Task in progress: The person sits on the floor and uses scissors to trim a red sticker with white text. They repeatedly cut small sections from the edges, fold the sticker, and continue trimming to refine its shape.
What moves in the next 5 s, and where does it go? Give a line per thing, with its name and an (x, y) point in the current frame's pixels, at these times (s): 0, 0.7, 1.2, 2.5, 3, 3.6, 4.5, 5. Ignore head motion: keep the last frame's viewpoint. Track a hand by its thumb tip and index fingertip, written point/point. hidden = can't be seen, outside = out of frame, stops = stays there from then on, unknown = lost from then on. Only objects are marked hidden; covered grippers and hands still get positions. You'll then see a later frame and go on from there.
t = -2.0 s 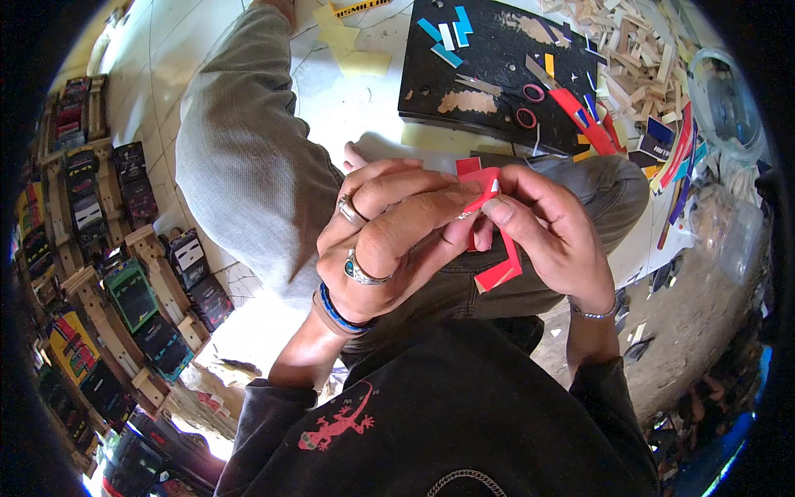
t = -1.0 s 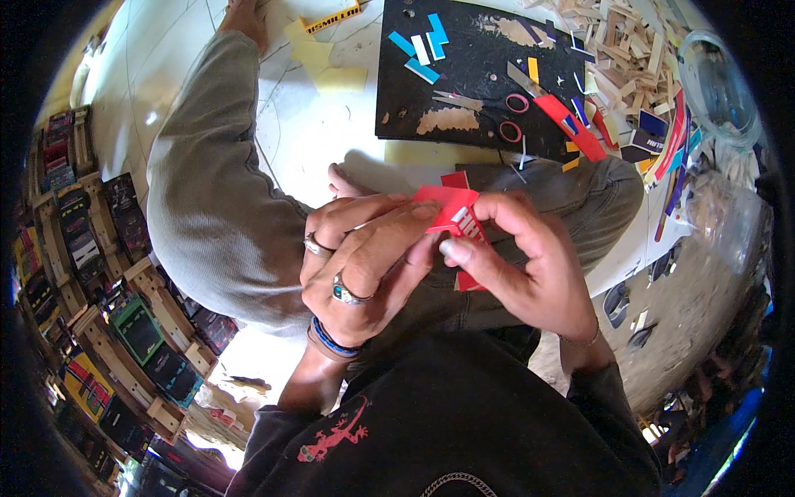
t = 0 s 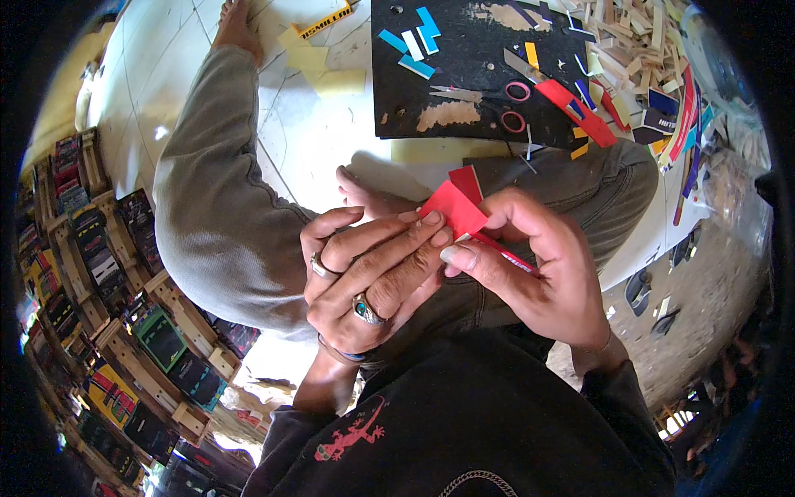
U-shaped wooden piece covered in red sticker with white text: (487, 241) (466, 265) (455, 277) (474, 205) (487, 197) (456, 151) (453, 158) (454, 203)
scissors with black and pink handles: (489, 99) (489, 99) (489, 99) (489, 99) (489, 99) (489, 99) (489, 99) (659, 162)
left hand: (443, 268)/(443, 242) (441, 272)/(429, 249) (428, 270)/(409, 249) (424, 217)/(399, 151) (424, 215)/(410, 169) (397, 197)/(372, 164) (381, 193)/(368, 157) (391, 214)/(381, 174)
right hand: (455, 256)/(468, 237) (466, 295)/(471, 249) (460, 311)/(462, 261) (466, 236)/(451, 221) (480, 239)/(457, 221) (420, 219)/(429, 198) (532, 113)/(529, 92) (655, 172)/(630, 179)

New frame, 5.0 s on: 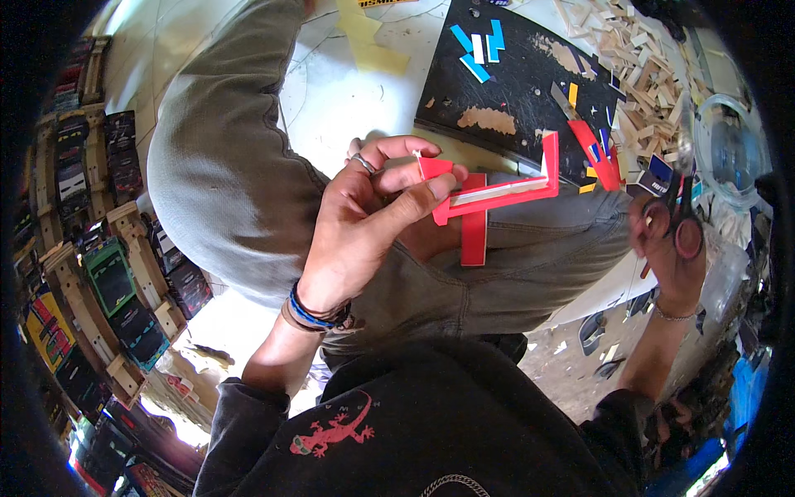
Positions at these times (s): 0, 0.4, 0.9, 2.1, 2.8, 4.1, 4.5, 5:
U-shaped wooden piece covered in red sticker with white text: (497, 196) (436, 260) (406, 276) (433, 288) (435, 290) (487, 242) (505, 239) (481, 257)
scissors with black and pink handles: (677, 205) (463, 310) (437, 308) (453, 309) (472, 300) (518, 113) stops
left hand: (435, 189)/(431, 149) (393, 251)/(390, 203) (373, 270)/(372, 219) (406, 278)/(406, 236) (409, 273)/(412, 234) (468, 165)/(443, 108) (475, 175)/(461, 116) (474, 186)/(463, 124)
right hand: (661, 216)/(638, 218) (510, 341)/(511, 309) (476, 346)/(476, 317) (486, 337)/(499, 309) (507, 326)/(514, 303) (467, 235)/(494, 192) (478, 229)/(517, 191) (516, 181)/(520, 153)

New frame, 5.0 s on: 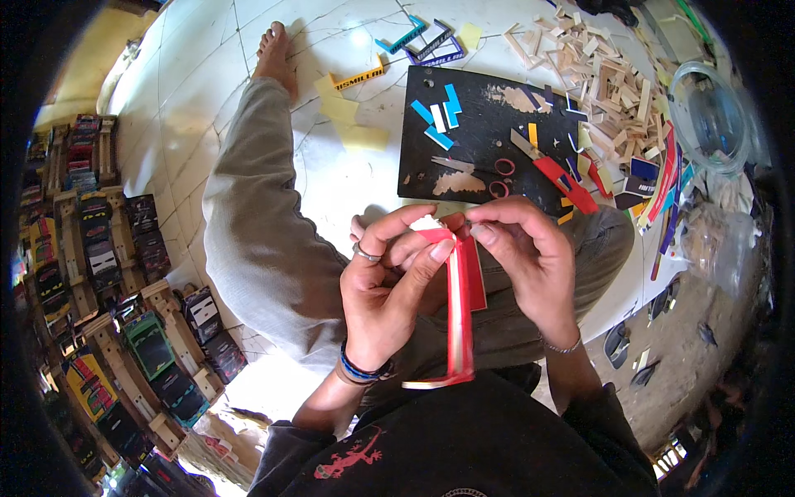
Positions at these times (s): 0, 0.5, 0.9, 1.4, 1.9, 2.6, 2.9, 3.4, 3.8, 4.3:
U-shaped wooden piece covered in red sticker with white text: (457, 308) (462, 323) (469, 301) (482, 301) (468, 307) (531, 262) (528, 265) (508, 297) (492, 267) (425, 272)
left hand: (440, 253)/(423, 204) (454, 267)/(451, 220) (441, 255)/(434, 224) (441, 259)/(437, 237) (439, 265)/(436, 244) (455, 274)/(447, 231) (460, 280)/(457, 257) (441, 290)/(436, 286) (435, 280)/(425, 263) (419, 287)/(407, 245)
right hand: (479, 238)/(478, 214) (478, 258)/(488, 232) (475, 253)/(475, 236) (470, 248)/(464, 230) (466, 247)/(465, 230) (500, 212)/(470, 195) (494, 238)/(463, 217) (478, 255)/(431, 237) (583, 208)/(576, 177) (440, 275)/(426, 263)

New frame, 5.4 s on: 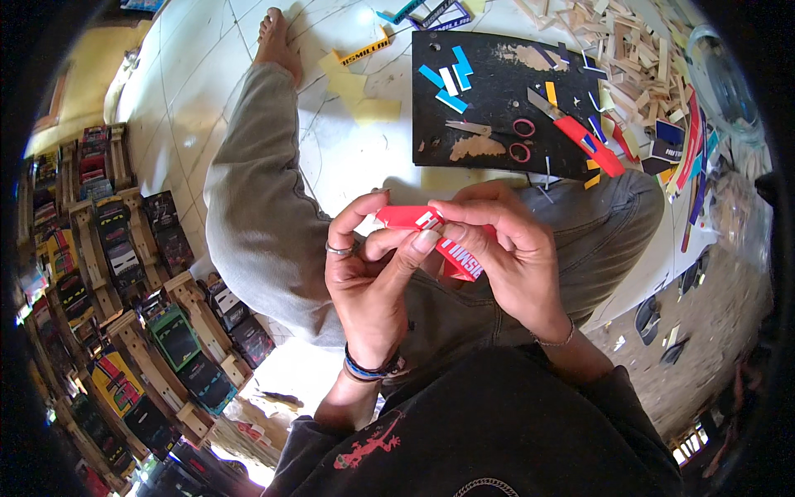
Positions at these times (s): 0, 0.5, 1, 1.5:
U-shaped wooden piece covered in red sticker with white text: (450, 245) (456, 242) (444, 227) (445, 229)
left hand: (420, 243)/(377, 195) (424, 236)/(387, 192) (421, 233)/(396, 203) (404, 229)/(389, 200)
right hand: (450, 234)/(438, 205) (453, 221)/(441, 193) (476, 190)/(469, 172) (529, 151)/(532, 129)

